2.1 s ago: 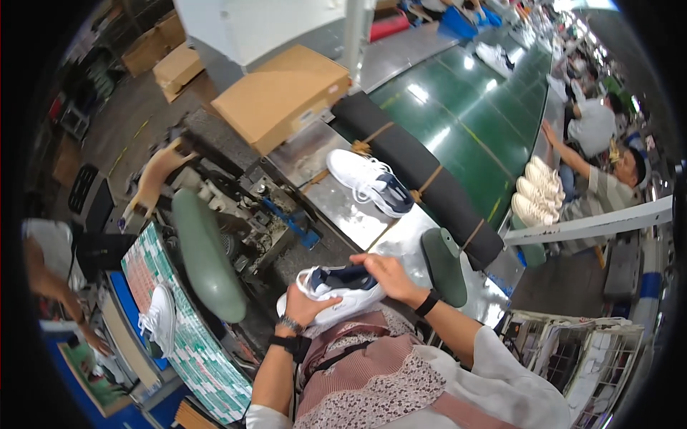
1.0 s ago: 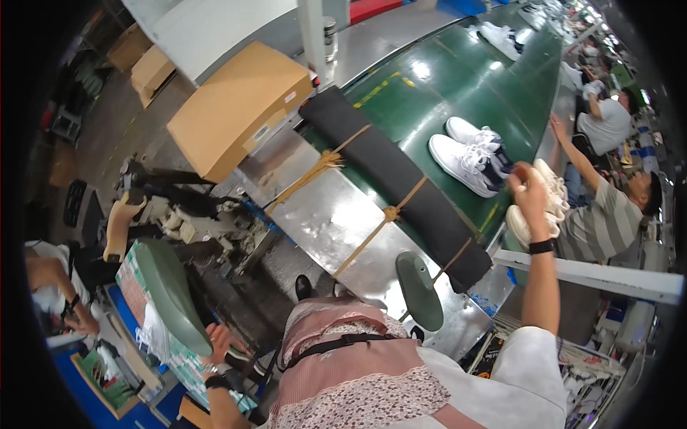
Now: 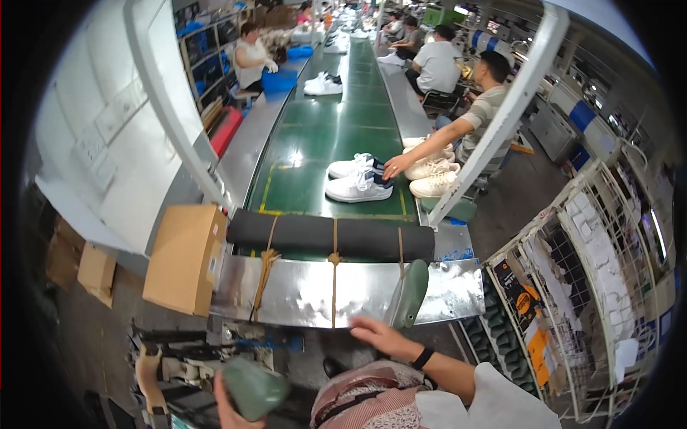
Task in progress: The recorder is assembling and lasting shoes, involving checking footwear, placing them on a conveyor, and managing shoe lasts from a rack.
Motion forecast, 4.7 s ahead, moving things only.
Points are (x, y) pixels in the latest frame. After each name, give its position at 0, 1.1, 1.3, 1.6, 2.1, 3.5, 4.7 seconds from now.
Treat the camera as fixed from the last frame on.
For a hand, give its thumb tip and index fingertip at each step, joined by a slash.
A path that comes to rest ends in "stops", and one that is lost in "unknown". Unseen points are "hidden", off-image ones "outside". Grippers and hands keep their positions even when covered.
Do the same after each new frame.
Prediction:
green shoe last: (254, 388) (366, 314) (367, 315) (406, 316) (505, 394) (531, 405) (547, 398)
green shoe last: (410, 293) (414, 284) (412, 281) (440, 336) (510, 411) (533, 409) (531, 403)
left hand: (267, 412)/(227, 373) (343, 316)/(343, 319) (344, 316)/(345, 320) (376, 316)/(374, 318) (480, 391)/(476, 381) (523, 393)/(514, 391) (491, 390)/(491, 383)
right hand: (354, 337)/(350, 326) (389, 308)/(413, 296) (388, 306)/(412, 294) (441, 348)/(431, 337) (483, 418)/(499, 420) (531, 416)/(523, 414) (526, 400)/(523, 387)

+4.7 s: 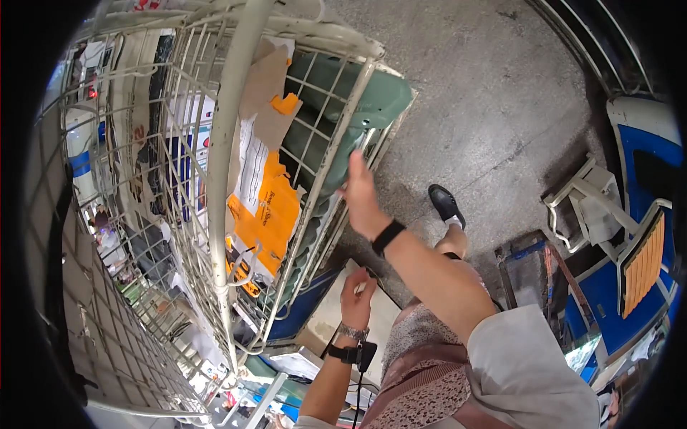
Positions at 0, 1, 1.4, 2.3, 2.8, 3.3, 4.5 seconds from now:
green shoe last: (360, 97) (373, 132) (353, 107) hidden hidden hidden hidden
white sneaker with navy collar: hidden hidden hidden hidden (526, 424) (538, 419) (450, 427)
white sneaker with navy collar: hidden hidden hidden hidden (545, 399) (545, 399) (545, 369)
green shoe last: hidden hidden hidden hidden hidden (569, 401) (439, 428)
left hand: (374, 282)/(365, 270) (374, 323)/(370, 315) (371, 319)/(367, 311) (381, 355)/(376, 349) (446, 388)/(452, 382) (548, 393)/(555, 404) (562, 360)/(570, 358)
right hand: (358, 149)/(338, 156) (383, 136)/(396, 128) (348, 138)/(369, 125) (452, 228)/(458, 233) (377, 281)/(380, 278) (410, 381)/(410, 377) (442, 423)/(432, 422)

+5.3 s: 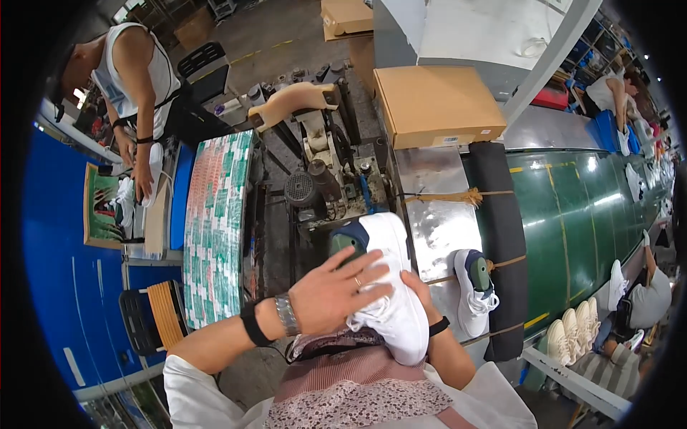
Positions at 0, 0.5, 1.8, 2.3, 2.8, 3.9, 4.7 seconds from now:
white sneaker with navy collar: (384, 284) (353, 289) (359, 191) (341, 203) (340, 207) (311, 261) (445, 221)
green shoe last: (343, 249) hidden hidden hidden hidden (373, 223) (473, 363)
green shoe last: (480, 273) (480, 273) (480, 273) (480, 273) (480, 273) (480, 273) (470, 262)
left hand: (359, 314)/(387, 284) (369, 211)/(350, 240) (342, 204)/(356, 202) (339, 233)/(348, 209) (345, 241)/(348, 213) (318, 274)/(313, 235) (476, 298)/(476, 282)
right hand: (399, 274)/(378, 262) (350, 289)/(376, 241) (324, 178)/(350, 130) (319, 194)/(352, 150) (318, 202)/(347, 160) (395, 215)/(353, 211) (465, 363)/(477, 365)

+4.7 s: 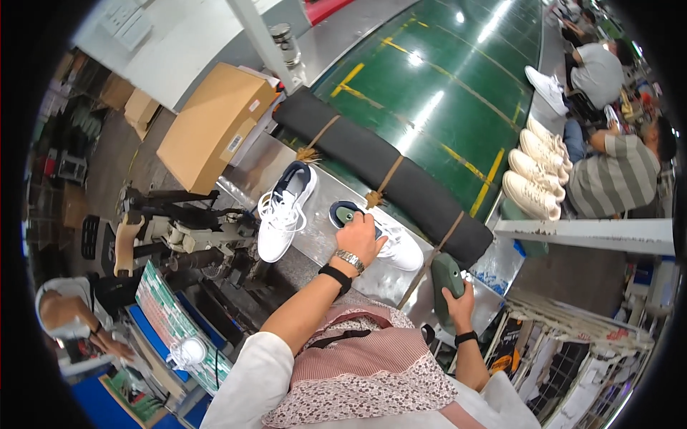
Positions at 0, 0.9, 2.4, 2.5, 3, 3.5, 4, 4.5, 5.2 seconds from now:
white sneaker with navy collar: (381, 235) (220, 268) (197, 287) (210, 293) (258, 358) (299, 273) (308, 221) (388, 228) (428, 220)
white sneaker with navy collar: (284, 211) (284, 211) (284, 211) (284, 211) (284, 211) (284, 211) (284, 211) (284, 211) (429, 174)
green shoe last: (447, 287) hidden hidden hidden (461, 295) stops
green shoe last: (347, 216) hidden hidden hidden (184, 294) (412, 230) (433, 299) (438, 310) (438, 310)
left hand: (383, 239)/(369, 227) (214, 279)/(214, 270) (194, 285)/(215, 257) (224, 287)/(238, 269) (241, 370)/(242, 357) (289, 282)/(276, 257) (306, 221)/(293, 203) (365, 211)/(368, 191) (406, 204)/(434, 184)
right hand: (445, 289)/(461, 280) (198, 273)/(190, 231) (189, 295)/(159, 266) (201, 312)/(169, 281) (171, 304)/(182, 279) (411, 269)/(463, 230) (453, 299)/(472, 287) (420, 243)/(435, 223) (477, 226)/(490, 211)

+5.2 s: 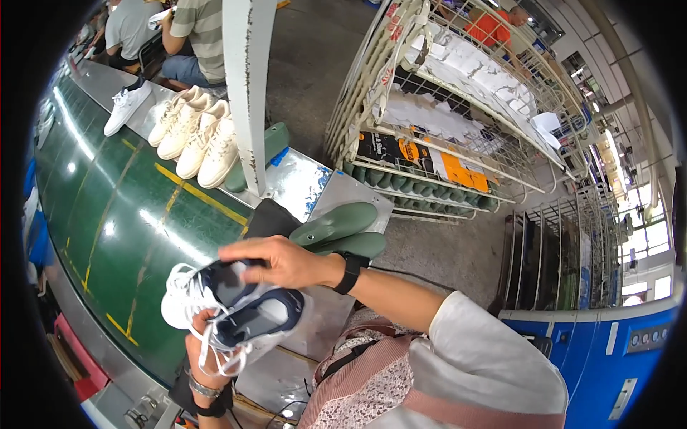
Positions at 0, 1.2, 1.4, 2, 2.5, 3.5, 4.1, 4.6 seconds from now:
white sneaker with navy collar: (252, 325) (175, 261) stops
white sneaker with navy collar: (209, 290) (144, 250) stops
green shoe last: (335, 223) (338, 248) (357, 247) hidden hidden hidden hidden hidden
green shoe last: (352, 246) (368, 247) (380, 245) hidden hidden hidden hidden hidden
white sneaker with navy collar: outside outside outside outside outside (438, 426) (420, 428) outside
left hand: (243, 342)/(217, 315) (334, 262)/(321, 261) (359, 276)/(346, 263) (375, 170)/(367, 153) (379, 211)/(365, 198) (447, 425)/outside (421, 422)/(412, 427) outside
right hand: (246, 282)/(227, 257) (352, 279)/(365, 272) (380, 269)/(374, 266) (385, 161)/(380, 160) (364, 153)/(362, 157) (383, 269)/(368, 261) (371, 409)/(377, 406) outside

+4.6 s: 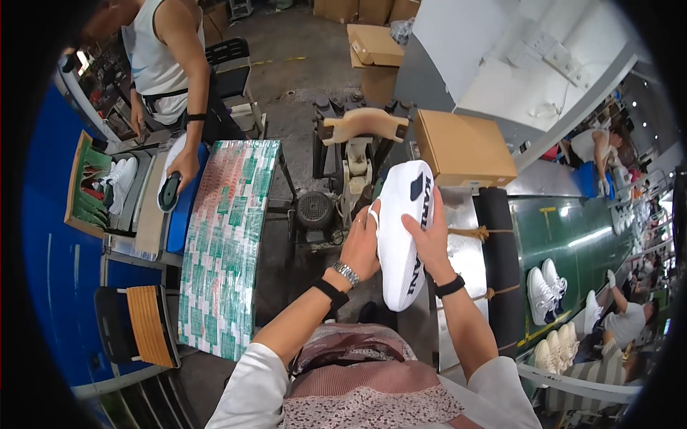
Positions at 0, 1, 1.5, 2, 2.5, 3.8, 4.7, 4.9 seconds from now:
white sneaker with navy collar: (406, 234) (404, 230) (402, 237) (344, 311) (375, 303) (469, 275) stops
green shoe last: hidden hidden hidden (375, 224) (466, 257) (487, 345) stops
white sneaker with navy collar: hidden (218, 202) (218, 202) (218, 202) (218, 202) (218, 202) (224, 219) (254, 255)
left hand: (382, 249)/(374, 203) (348, 232)/(368, 236) (345, 221)/(374, 215) (309, 315)/(303, 276) (355, 309)/(332, 275) (292, 278)/(288, 257) (211, 250)/(201, 228) (229, 280)/(216, 253)
right hand: (405, 219)/(431, 190) (367, 225)/(408, 182) (367, 231)/(414, 192) (397, 214)/(367, 216) (431, 276)/(441, 234) (608, 247)/(640, 245) (440, 310)/(461, 301) (401, 314)/(414, 308)

